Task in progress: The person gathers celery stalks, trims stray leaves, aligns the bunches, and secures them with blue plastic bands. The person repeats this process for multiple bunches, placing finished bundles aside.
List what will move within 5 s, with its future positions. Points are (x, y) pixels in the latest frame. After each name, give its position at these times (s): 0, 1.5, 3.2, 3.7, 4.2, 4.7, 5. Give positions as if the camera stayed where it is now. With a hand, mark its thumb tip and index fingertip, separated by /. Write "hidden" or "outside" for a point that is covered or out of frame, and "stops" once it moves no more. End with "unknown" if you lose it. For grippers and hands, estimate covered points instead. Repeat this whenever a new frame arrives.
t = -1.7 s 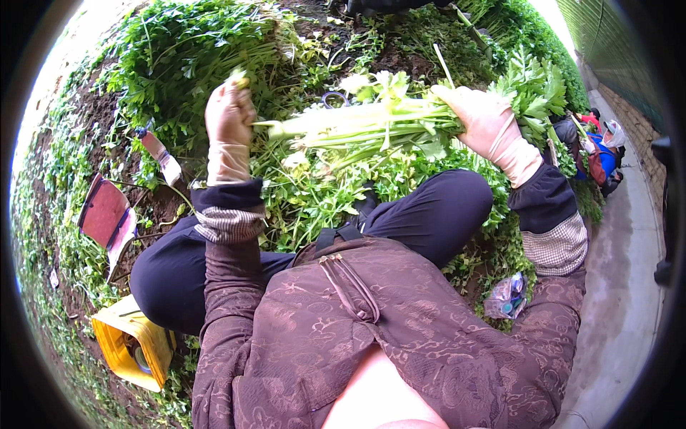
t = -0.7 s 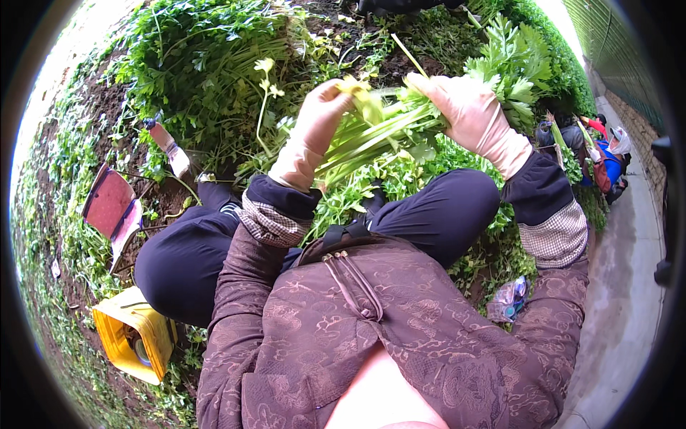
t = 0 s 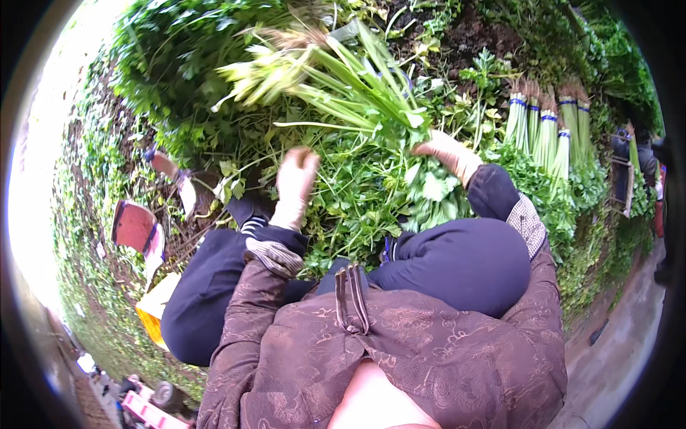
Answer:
celery bunch with roots: (370, 102) (393, 161) (386, 140) (404, 139) (399, 140) (396, 140) (403, 133)
left hand: (317, 157)/(308, 148) (347, 148)/(326, 148) (194, 54)/(202, 59) (393, 145)/(379, 128) (224, 79)/(208, 80) (313, 132)/(322, 113) (265, 92)/(258, 77)
right hand: (411, 152)/(403, 133) (431, 191)/(426, 169) (430, 176)/(419, 169) (425, 175)/(415, 172) (432, 178)/(418, 165) (434, 180)/(421, 166) (434, 171)/(422, 170)

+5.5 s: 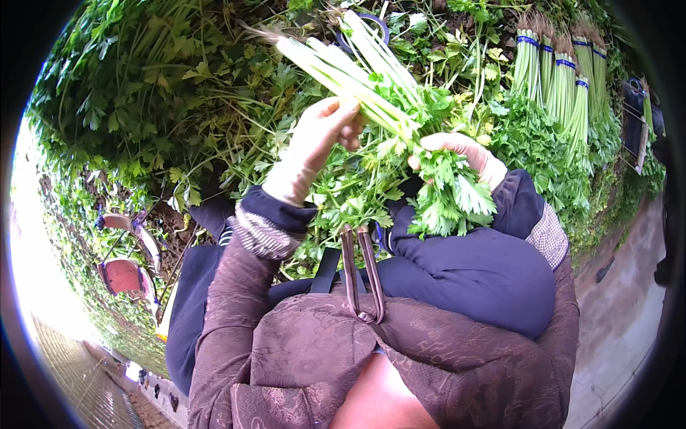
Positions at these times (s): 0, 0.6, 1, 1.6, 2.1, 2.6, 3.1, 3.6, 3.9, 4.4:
celery bunch with roots: (391, 105) (383, 106) (376, 100) (358, 109) (366, 89) (368, 94) (359, 98) (339, 57) (298, 267) (270, 417)
left hand: (356, 102)/(358, 119) (367, 110)/(354, 98) (236, 67)/(238, 69) (318, 54)/(342, 44) (264, 0)/outside (314, 54)/(319, 28) (232, 46)/(232, 43) (337, 22)/(348, 10) (278, 307)/(328, 25) outside/(159, 397)
right hand: (428, 146)/(408, 149) (413, 157)/(400, 146) (418, 152)/(403, 138) (391, 192)/(385, 149) (391, 163)/(378, 145) (397, 143)/(386, 124) (392, 142)/(380, 115) (344, 127)/(335, 94) unknown

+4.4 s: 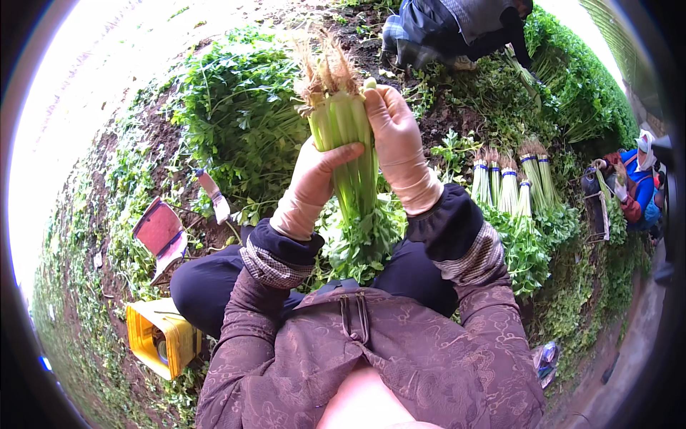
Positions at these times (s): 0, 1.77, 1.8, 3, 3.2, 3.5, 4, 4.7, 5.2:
celery bunch with roots: (352, 166) (391, 162) (394, 161) (356, 188) (350, 182) (358, 182) (361, 181) (375, 170) (381, 170)
left hand: (355, 144)/(355, 121) (278, 122)/(282, 121) (260, 121)/(264, 121) (318, 114)/(329, 127) (323, 114)/(357, 120) (328, 120)/(361, 120) (349, 130)/(363, 134) (364, 145)/(371, 147) (367, 156)/(364, 130)
right hand: (369, 90)/(356, 95) (409, 89)/(414, 79) (416, 84)/(419, 77) (357, 124)/(343, 121) (355, 117)/(346, 110) (349, 115)/(351, 104) (360, 123)/(345, 98) (382, 101)/(372, 91) (389, 102)/(370, 98)

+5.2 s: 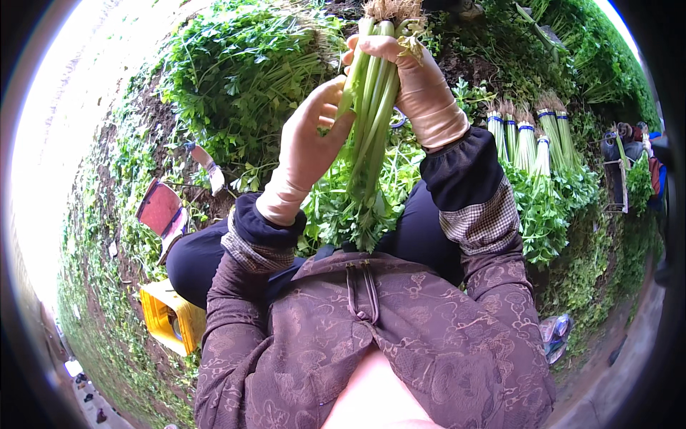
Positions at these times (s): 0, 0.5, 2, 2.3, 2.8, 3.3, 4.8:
celery bunch with roots: (370, 123) (355, 134) (343, 154) (356, 138) (382, 98) (391, 88) (317, 140)
left hand: (353, 108)/(347, 79) (308, 66)/(301, 58) (234, 45)/(257, 42) (327, 92)/(353, 96) (345, 136)/(339, 110) (365, 186)/(352, 169) (319, 165)/(338, 135)
right hand: (367, 42)/(349, 42) (344, 62)/(336, 58) (311, 100)/(301, 87) (315, 75)/(316, 28) (390, 23)/outside (462, 9)/outside (318, 94)/(291, 85)

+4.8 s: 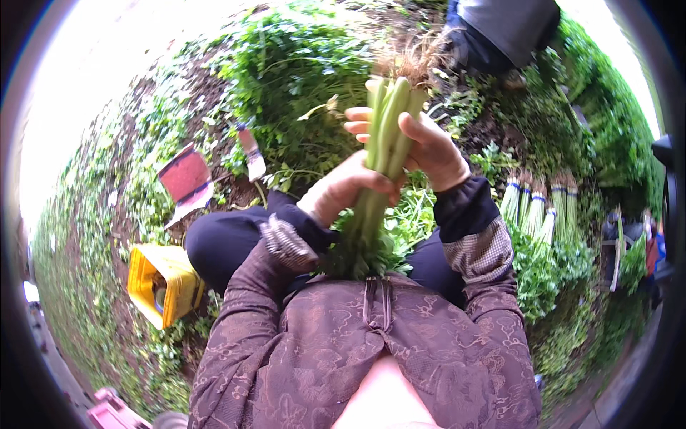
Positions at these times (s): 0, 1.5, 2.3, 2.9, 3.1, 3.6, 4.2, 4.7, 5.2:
celery bunch with roots: (381, 161) hidden (301, 98) stops
leafy celery bunch: hidden hidden (367, 127) (372, 169) (370, 171) (371, 170) (355, 124) (358, 132) (360, 130)
left hand: (388, 181)/(402, 162) (349, 119)/(354, 102) (360, 126)/(365, 116) (336, 65)/(339, 50) (348, 55)/(342, 40) (338, 40)/(334, 37) (354, 110)/(366, 96) (327, 46)/(328, 39) outside
right hand: (410, 123)/(375, 106) (388, 148)/(384, 151) (368, 122)/(359, 121) (386, 144)/(381, 150) (386, 146)/(380, 153) (386, 145)/(380, 152) (369, 106)/(364, 106) (376, 115)/(366, 116) (379, 106)/(370, 107)

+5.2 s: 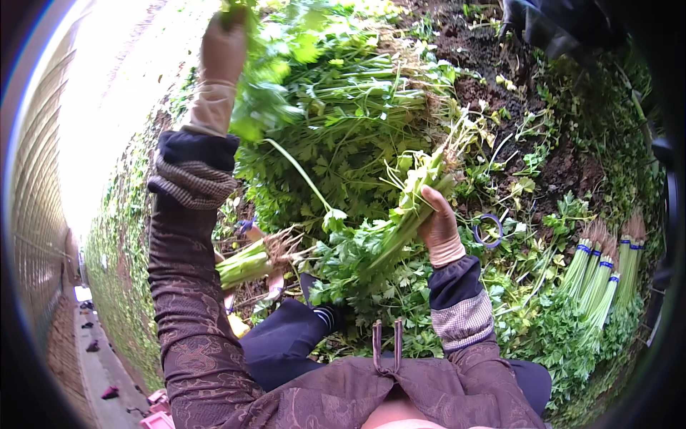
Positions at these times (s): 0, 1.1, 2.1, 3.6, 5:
leafy celery bunch: (399, 227) (445, 254) (412, 283) (387, 400) (430, 306)
left hand: (243, 7)/(240, 19) (463, 217)/(455, 195) (380, 241)/(395, 222) (407, 406)/(424, 376) (419, 277)/(427, 280)
right hand: (427, 189)/(414, 182) (463, 223)/(452, 209) (401, 301)/(399, 254) outside/(406, 354) (431, 332)/(425, 324)

